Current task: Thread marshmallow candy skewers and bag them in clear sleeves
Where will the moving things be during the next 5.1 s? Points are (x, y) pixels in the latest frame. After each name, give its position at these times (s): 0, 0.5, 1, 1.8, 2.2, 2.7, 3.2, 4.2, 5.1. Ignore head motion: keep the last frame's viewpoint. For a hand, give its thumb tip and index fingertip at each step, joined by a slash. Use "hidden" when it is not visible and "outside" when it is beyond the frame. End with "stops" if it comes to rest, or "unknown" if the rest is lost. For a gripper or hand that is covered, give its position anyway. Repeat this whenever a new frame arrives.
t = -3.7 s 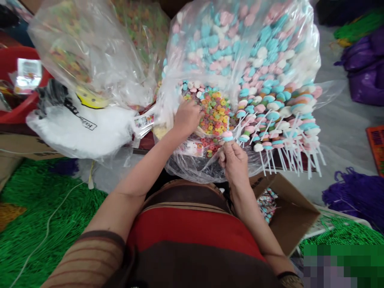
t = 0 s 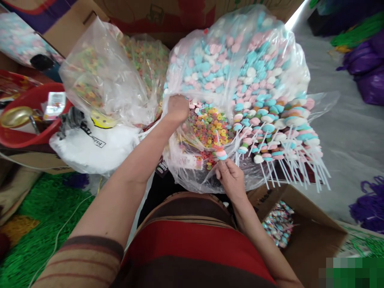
marshmallow candy skewer: (221, 154) (223, 130) (224, 132) (216, 152) (213, 161) (215, 161) (214, 157) (224, 150) (218, 151)
orange gummy ring: (220, 150) (223, 124) (223, 126) (214, 147) (210, 155) (212, 156) (211, 152) (224, 147) (217, 148)
white and blue marshmallow: hidden (205, 132) (208, 141) (204, 138) (201, 135) (203, 141) (211, 146) (224, 141) (217, 142)
left hand: (186, 110)/(186, 108) (206, 127)/(205, 132) (204, 138)/(204, 136) (206, 134)/(209, 135) (202, 129)/(206, 131) (205, 141)/(208, 134) (210, 147)/(216, 142) (196, 125)/(199, 127) (197, 120)/(198, 116)
right hand: (219, 160)/(213, 164) (214, 141)/(212, 138) (214, 141)/(218, 145) unknown

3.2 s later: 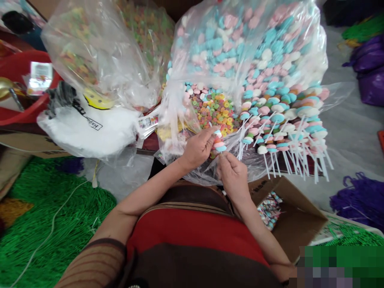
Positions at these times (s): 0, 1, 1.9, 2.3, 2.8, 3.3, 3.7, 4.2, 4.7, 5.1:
marshmallow candy skewer: (220, 145) (230, 139) (224, 140) (215, 138) (213, 140) (214, 140) (212, 141) (214, 140) (214, 140) (219, 137)
orange gummy ring: (218, 140) (231, 135) (223, 136) (215, 135) (213, 136) (214, 137) (211, 138) (213, 138) (213, 137) (218, 134)
white and blue marshmallow: (217, 134) (231, 128) (223, 130) (213, 129) (212, 129) (212, 131) (209, 132) (211, 132) (211, 132) (217, 129)
orange-brown gummy ring: hidden hidden (205, 102) (206, 112) (208, 116) (207, 119) (203, 119) (205, 120) (206, 123) (206, 116)
left hand: (217, 135)/(222, 129) (200, 112)/(203, 114) (203, 105)/(204, 101) (206, 110)/(204, 106) (204, 109)/(205, 112) (206, 114)/(204, 116) (201, 113)/(201, 114) (205, 115)/(203, 118) (206, 119)/(202, 121) (203, 110)/(206, 112)
right hand: (217, 153)/(215, 163) (227, 144)/(221, 149) (224, 146)/(215, 153) (216, 147)/(214, 157) (213, 148)/(214, 160) (214, 149)/(215, 160) (213, 150)/(214, 161) (215, 148)/(215, 159) (214, 149)/(214, 160) (217, 145)/(214, 154)

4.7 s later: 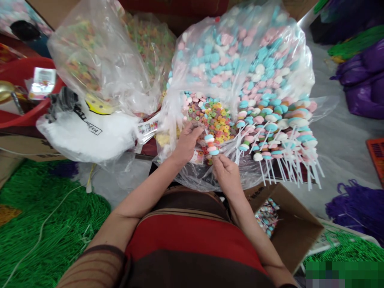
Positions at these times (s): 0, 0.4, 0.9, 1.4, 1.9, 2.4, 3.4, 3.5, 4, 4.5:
marshmallow candy skewer: (212, 146) (216, 144) (209, 151) (209, 152) (212, 148) (224, 142) (220, 145) (220, 144) (230, 127) (228, 130)
orange gummy ring: (211, 144) (216, 141) (208, 149) (208, 149) (212, 146) (224, 141) (220, 144) (220, 143) (231, 125) (228, 128)
white and blue marshmallow: (209, 138) (215, 136) (206, 144) (207, 144) (210, 141) (225, 136) (219, 139) (220, 137) (232, 119) (229, 121)
orange-brown gummy ring: (204, 130) (205, 124) (202, 128) (203, 130) (209, 133) (225, 130) (219, 133) (220, 132) (232, 112) (229, 114)
pink and blue marshmallow: hidden hidden hidden hidden hidden hidden (186, 114) (192, 113) (219, 138) (215, 140)
left hand: (204, 127)/(201, 128) (201, 118)/(204, 120) (197, 122)/(198, 109) (206, 128)/(205, 117) (211, 122)/(211, 130) (216, 120)/(218, 123) (186, 115)/(185, 114) (191, 117)/(192, 114) (219, 143)/(215, 137) (213, 138)/(208, 135)
right hand: (212, 155)/(212, 166) (215, 151)/(212, 160) (209, 158)/(209, 169) (209, 158)/(209, 168) (212, 156)/(208, 164) (220, 149)/(213, 155) (219, 152)/(212, 158) (219, 150)/(213, 157) (222, 136)/(219, 137) (218, 141)/(219, 143)

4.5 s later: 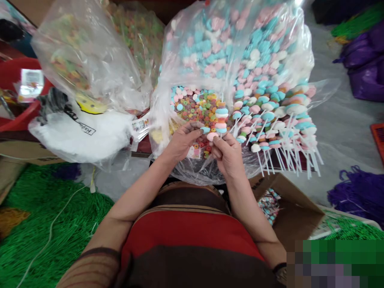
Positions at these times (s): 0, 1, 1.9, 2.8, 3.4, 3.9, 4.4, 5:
marshmallow candy skewer: (221, 122) (214, 124) (209, 149) (202, 143) (240, 112) (296, 98) (298, 102) hidden
orange gummy ring: (221, 120) (214, 122) (208, 147) (203, 142) hidden hidden hidden hidden
white and blue marshmallow: (222, 113) (213, 115) (206, 141) (202, 137) (240, 107) hidden hidden hidden
orange-brown gummy ring: (221, 106) (212, 109) (203, 136) hidden hidden hidden hidden hidden
pink and blue marshmallow: (209, 134) (206, 133) (199, 126) (200, 129) (236, 102) hidden hidden hidden
white skewer stick: hidden hidden hidden hidden hidden hidden (234, 143) (238, 161)
left hand: (207, 131)/(203, 128) (210, 135)/(210, 134) (201, 124)/(199, 120) (201, 127)/(200, 126) (193, 120)/(192, 110) (199, 128)/(198, 122) (207, 139)/(210, 134) (207, 141)/(214, 138)
right hand: (212, 134)/(214, 136) (207, 135)/(208, 142) (211, 161)/(208, 169) (204, 151)/(207, 163) (262, 126)/(251, 119) (288, 116)/(281, 112) (234, 152)/(235, 148) (235, 173)/(235, 171)

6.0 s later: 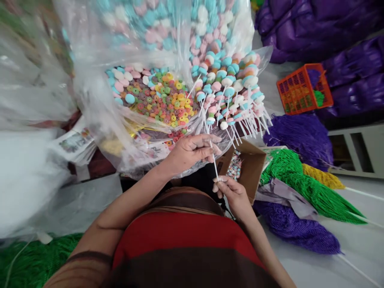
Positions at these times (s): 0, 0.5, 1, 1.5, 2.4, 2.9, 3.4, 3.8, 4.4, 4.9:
white skewer stick: (215, 163) (227, 159) (203, 137) (207, 139) (219, 135) (187, 115) (191, 109) (193, 115) (197, 151) (197, 151)
blue and white marshmallow: hidden hidden hidden hidden (153, 100) (180, 125) (179, 127) (182, 129) (180, 129) (187, 134)
left hand: (221, 150)/(222, 145) (241, 147)/(229, 143) (121, 99)/(128, 95) (120, 98)/(119, 98) (155, 103)/(145, 100) (184, 131)/(177, 125) (183, 130)/(175, 129) (184, 130)/(180, 124) (180, 128)/(177, 124) (185, 140)/(188, 130)
right hand: (217, 181)/(213, 181) (227, 172)/(213, 167) (209, 150)/(198, 147) (211, 153)/(202, 149) (219, 151)/(206, 145) (181, 129)/(175, 121) (181, 124)/(179, 127) (186, 130)/(181, 130) (201, 165)/(186, 157) (201, 164)/(189, 160)

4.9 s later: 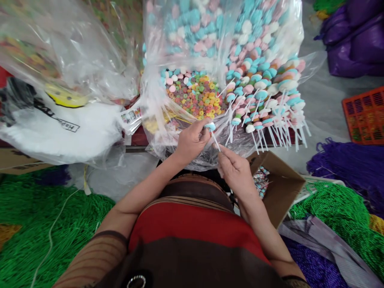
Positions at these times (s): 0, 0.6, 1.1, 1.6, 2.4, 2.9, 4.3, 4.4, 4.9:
white skewer stick: (216, 142) (227, 131) (232, 133) (237, 134) (216, 130) (216, 135) (218, 135) (217, 134) (224, 129)
blue and white marshmallow: (210, 126) (227, 135) (232, 138) (238, 139) (218, 136) (217, 139) (219, 138) (218, 139) (224, 136)
yellow gummy ring: hidden hidden hidden hidden (212, 108) (212, 120) (214, 119) (216, 120) (224, 129)
left hand: (207, 131)/(212, 123) (214, 131)/(222, 130) (200, 116)/(201, 118) (208, 110)/(211, 111) (218, 113)/(211, 109) (218, 119)/(210, 115) (216, 122)/(211, 122) (220, 116)/(212, 122) (212, 105)/(213, 120)
right hand: (217, 153)/(206, 148) (225, 139)/(220, 148) (230, 141)/(221, 146) (235, 142)/(225, 146) (215, 143)/(206, 146) (214, 145)/(206, 150) (216, 145)/(209, 149) (215, 145)/(209, 149) (221, 142)/(214, 149)

